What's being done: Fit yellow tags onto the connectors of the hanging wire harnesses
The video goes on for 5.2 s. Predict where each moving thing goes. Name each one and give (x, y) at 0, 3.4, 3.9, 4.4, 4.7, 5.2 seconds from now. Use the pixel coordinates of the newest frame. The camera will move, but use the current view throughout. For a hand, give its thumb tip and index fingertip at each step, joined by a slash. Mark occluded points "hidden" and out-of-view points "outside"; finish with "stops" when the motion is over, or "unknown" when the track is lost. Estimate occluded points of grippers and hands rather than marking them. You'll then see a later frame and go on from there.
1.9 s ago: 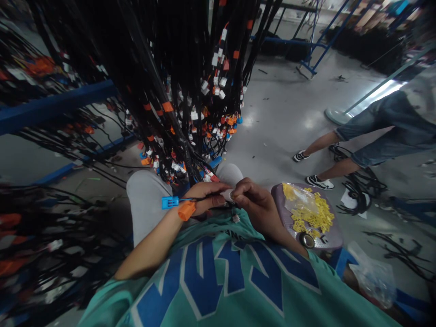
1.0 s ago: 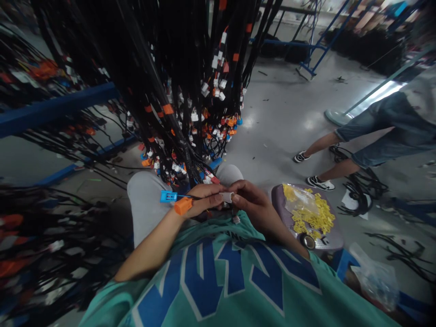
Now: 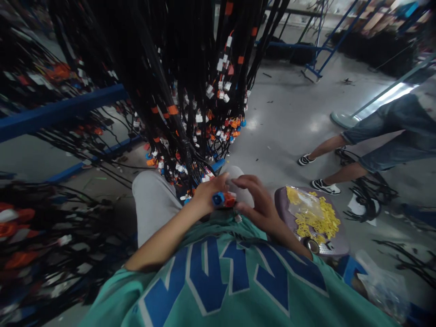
black wire harness with blue and orange connectors: (223, 199) (221, 193) (210, 192) (203, 191) (204, 188) (197, 180)
small yellow tag: hidden hidden hidden (258, 187) (245, 185) (213, 180)
left hand: (230, 190)/(232, 182) (229, 199)/(229, 191) (211, 199)/(220, 191) (207, 203)/(214, 189) (206, 197)/(214, 186) (207, 192)/(205, 181)

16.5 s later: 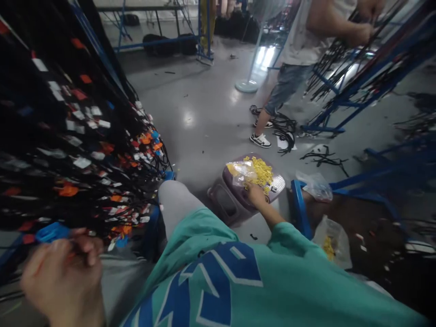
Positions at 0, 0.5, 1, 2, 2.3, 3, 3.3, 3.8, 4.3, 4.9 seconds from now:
black wire harness with blue and orange connectors: hidden hidden (66, 250) (119, 252) (121, 249) (114, 254) (115, 252) (118, 254) (126, 254) (145, 250)

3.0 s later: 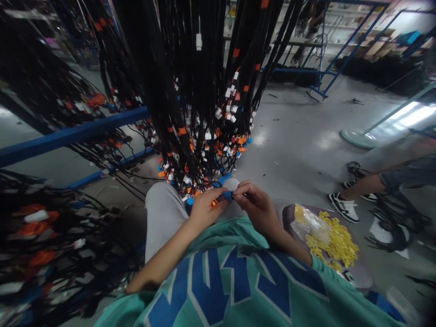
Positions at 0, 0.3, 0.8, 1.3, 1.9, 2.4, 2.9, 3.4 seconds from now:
black wire harness with blue and orange connectors: (221, 198) (222, 198) (223, 200) (224, 204) (228, 212) (243, 233) hidden hidden
bunch of black wire harnesses with orange tape: hidden hidden hidden hidden hidden (204, 170) (215, 179) (214, 179)
left hand: (227, 199)/(230, 194) (225, 199)/(230, 193) (226, 201)/(226, 196) (227, 206)/(226, 200) (236, 215)/(233, 212) (250, 240)/(246, 225) (217, 195)/(213, 181) (210, 181)/(207, 187)
right hand: (235, 196)/(234, 199) (235, 195)/(234, 200) (234, 199)/(229, 195) (234, 204)/(232, 201) (234, 186)/(228, 187) (205, 184)/(201, 176) (225, 185)/(212, 177) (214, 180)/(217, 180)

